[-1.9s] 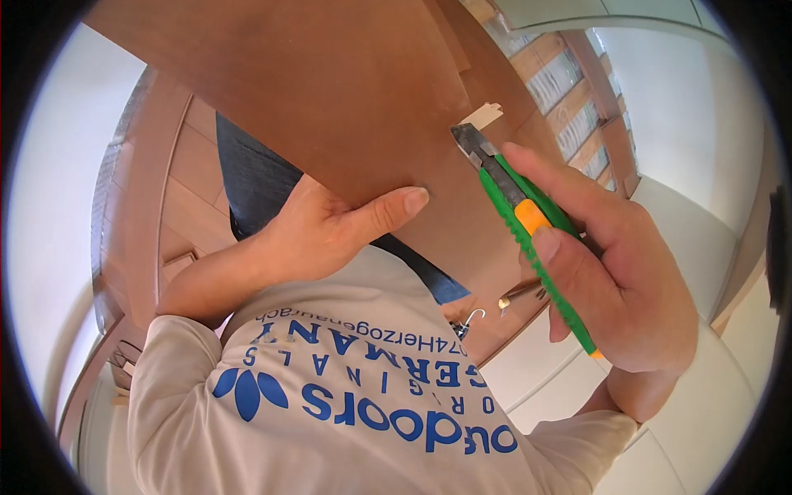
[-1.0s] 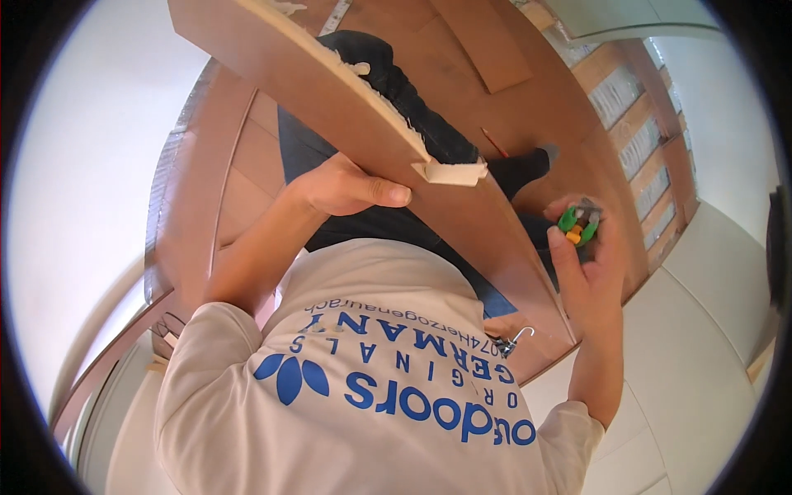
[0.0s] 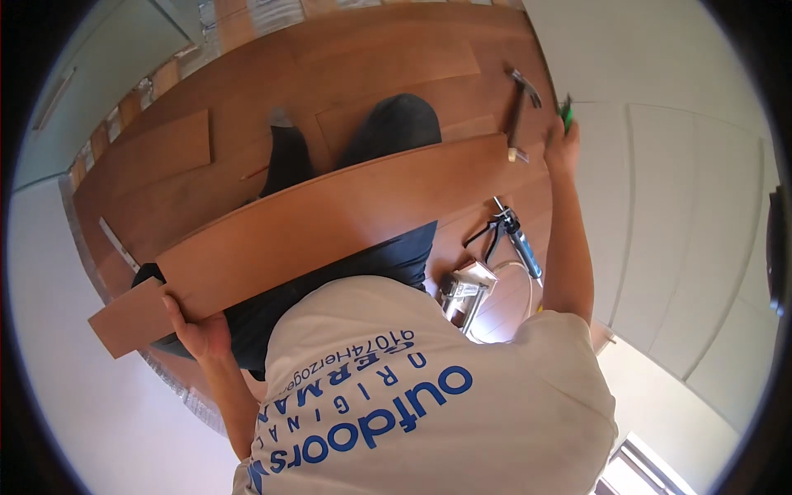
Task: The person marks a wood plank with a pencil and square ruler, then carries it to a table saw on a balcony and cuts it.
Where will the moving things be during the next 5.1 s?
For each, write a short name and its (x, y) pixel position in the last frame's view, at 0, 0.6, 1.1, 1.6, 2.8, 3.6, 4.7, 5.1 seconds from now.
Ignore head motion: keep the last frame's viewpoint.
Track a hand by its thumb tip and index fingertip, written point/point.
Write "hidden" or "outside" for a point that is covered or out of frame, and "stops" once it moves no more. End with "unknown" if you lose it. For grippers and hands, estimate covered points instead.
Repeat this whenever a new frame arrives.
long notched wood plank: (303, 229) (276, 259) (250, 272) (252, 271) (273, 280) (285, 290) (229, 357) (209, 388)
short brown wood plank: (155, 151) (155, 151) (155, 151) (155, 151) (166, 149) (106, 201) (113, 336) (110, 339)
green and yellow utility knife: (567, 116) (508, 215) (508, 215) (508, 215) hidden hidden hidden hidden
red pencil: (255, 172) (255, 172) (255, 172) (227, 145) (217, 113) hidden (88, 294) (73, 308)
left hand: (166, 299)/(171, 277) (190, 307)/(201, 286) (206, 309)/(213, 289) (224, 336)/(246, 327) (139, 339)/(157, 336) (156, 336)/(164, 316) (161, 351)/(149, 327) (153, 366)/(138, 340)
right hand: (556, 118)/(556, 120) (542, 170)/(548, 166) (268, 151)/(263, 140) (245, 142)/(234, 131) (223, 141)/(228, 94) (150, 147)/(169, 135) (100, 312)/(96, 296) (86, 323)/(86, 301)

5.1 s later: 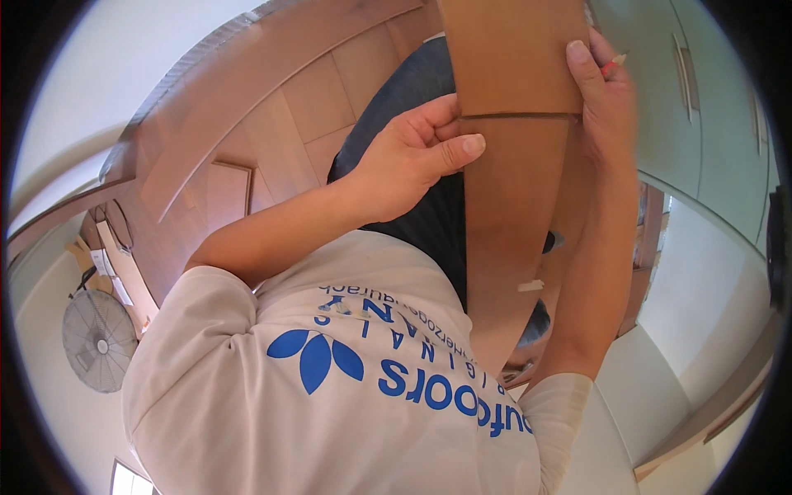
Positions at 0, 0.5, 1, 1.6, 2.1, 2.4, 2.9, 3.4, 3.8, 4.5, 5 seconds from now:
long notched wood plank: (499, 303) (517, 325) (499, 317) (491, 295) (482, 270) stops
short brown wood plank: (514, 43) (567, 66) (498, 59) (461, 72) (460, 77) (458, 79) (457, 75) (461, 77) (460, 74) (453, 74) (451, 71)
red pencil: (613, 64) (667, 109) (595, 81) (540, 111) (513, 157) hidden hidden hidden hidden (543, 167) (537, 177)
left hand: (480, 140)/(496, 104) (523, 168)/(536, 115) (462, 117)/(476, 89) (438, 84)/(447, 70) (441, 89)/(443, 60) (430, 90)/(439, 70) (430, 91)/(438, 69) (447, 93)/(451, 63) (439, 95)/(444, 69) (436, 100)/(437, 73) (438, 101)/(438, 72)
right hand: (571, 42)/(557, 25) (635, 80)/(622, 50) (556, 62)/(550, 36) (510, 100)/(512, 90) (485, 148)/(484, 142) (486, 147)/(501, 128) (483, 150)/(510, 123) (486, 146)/(509, 120) (485, 148)/(505, 128) (549, 162)/(562, 138) (515, 159)/(522, 152)

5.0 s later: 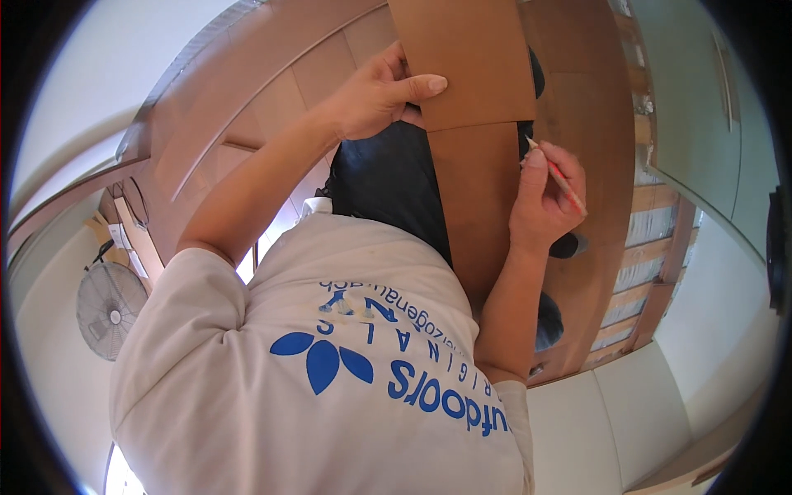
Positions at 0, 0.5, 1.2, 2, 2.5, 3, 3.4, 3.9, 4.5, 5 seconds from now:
red pencil: (557, 176) (535, 174) (532, 165) stops
right hand: (533, 152)/(541, 145) (519, 154)/(530, 147) (515, 149)/(525, 141) stops

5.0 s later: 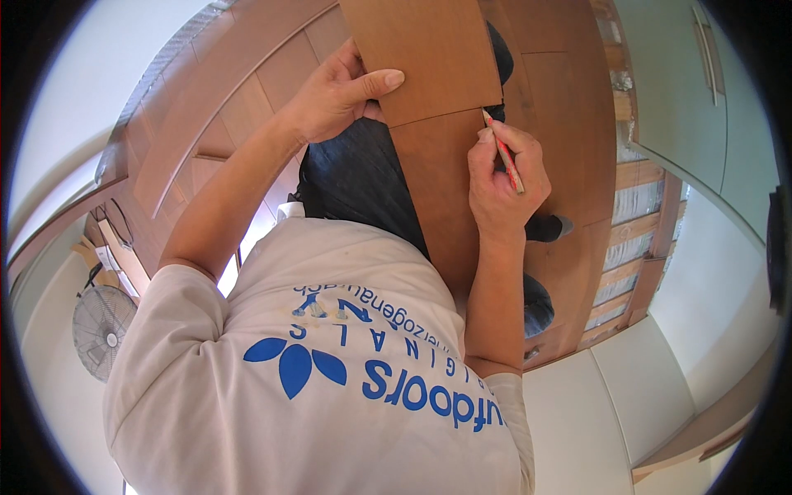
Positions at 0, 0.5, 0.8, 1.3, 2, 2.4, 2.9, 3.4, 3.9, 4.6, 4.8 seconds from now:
long notched wood plank: (457, 270) (458, 274) (464, 278) (492, 305) (472, 276) (476, 287) (532, 300) (591, 292) (619, 215) (582, 154) (575, 147)
short brown wood plank: (423, 45) (423, 46) (420, 41) outside outside (610, 53) (567, 98) (579, 108) (592, 119) stops
red pencil: (504, 152) (511, 162) (544, 195) (524, 352) (485, 361) (449, 366) (482, 381) (557, 387) (601, 323) (584, 249) (581, 243)
left hand: (398, 75)/(406, 40) (401, 75)/(405, 38) (400, 74)/(411, 42) (397, 77)/(402, 41) (614, 59)/(611, 25) (614, 108)/(612, 93) (576, 148)/(570, 138) (618, 25)/(621, 34) outside/(589, 7) (540, 3)/outside (537, 3)/outside
right hand: (486, 134)/(494, 124) (495, 142)/(503, 135) (527, 164)/(532, 149) (520, 341)/(527, 334) (479, 351)/(481, 350) (450, 357)/(444, 354) (482, 374)/(475, 366) (542, 372)/(557, 364) (597, 310)/(605, 310) (581, 240)/(586, 242) (568, 233)/(584, 231)

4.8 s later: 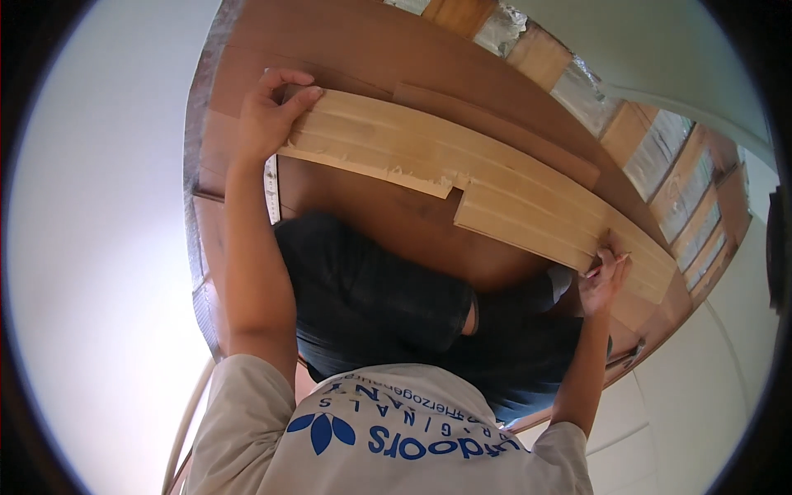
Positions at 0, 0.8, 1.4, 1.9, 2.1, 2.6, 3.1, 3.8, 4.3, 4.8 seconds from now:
long notched wood plank: (507, 198) (505, 198) (512, 198) (513, 198) (506, 197) (498, 198) (485, 208) (503, 204) (498, 200) (498, 199)
red pencil: (605, 266) (640, 292) (632, 286) (633, 283) (636, 284) (640, 286) (637, 283) (633, 280) (641, 287) (641, 288)
left hand: (315, 93)/(309, 84) (315, 98)/(311, 94) (292, 96)/(295, 91) (286, 98)/(288, 92) (277, 105)/(282, 98) (311, 99)/(311, 96) (334, 82)/(336, 62) (495, 223)/(522, 197) (493, 232)/(530, 201) (496, 233)/(529, 200)
right hand: (588, 258)/(601, 253) (646, 277)/(643, 274) (646, 276)/(642, 273) (646, 275)/(642, 273) (644, 271)/(641, 266) (648, 277)/(641, 269) (633, 273)/(638, 268) (644, 272)/(639, 270) (650, 277)/(642, 270) (651, 277)/(642, 272)

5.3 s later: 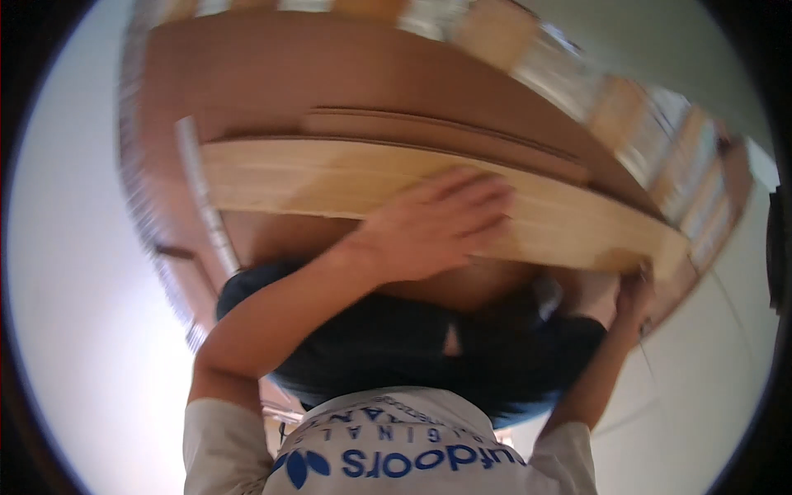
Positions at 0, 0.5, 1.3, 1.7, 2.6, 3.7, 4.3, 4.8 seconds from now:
long notched wood plank: (458, 204) (475, 209) (455, 196) (420, 185) (399, 179) (455, 204) (448, 202) (443, 200)
red pencil: (638, 270) (633, 270) (558, 216) (421, 145) (347, 130) (591, 190) (623, 203) (530, 171)
left hand: (461, 260)/(502, 222) (453, 258)/(498, 221) (473, 243)/(503, 217) (473, 242)/(495, 223) (486, 235)/(511, 192) (462, 254)/(500, 223) unknown
right hand: (643, 265)/(642, 254) (647, 261)/(643, 256) (666, 265)/(690, 270) (408, 151)/(406, 133) (329, 136)/(340, 124) (579, 191)/(575, 182) (617, 205)/(615, 196) (519, 169)/(516, 163)

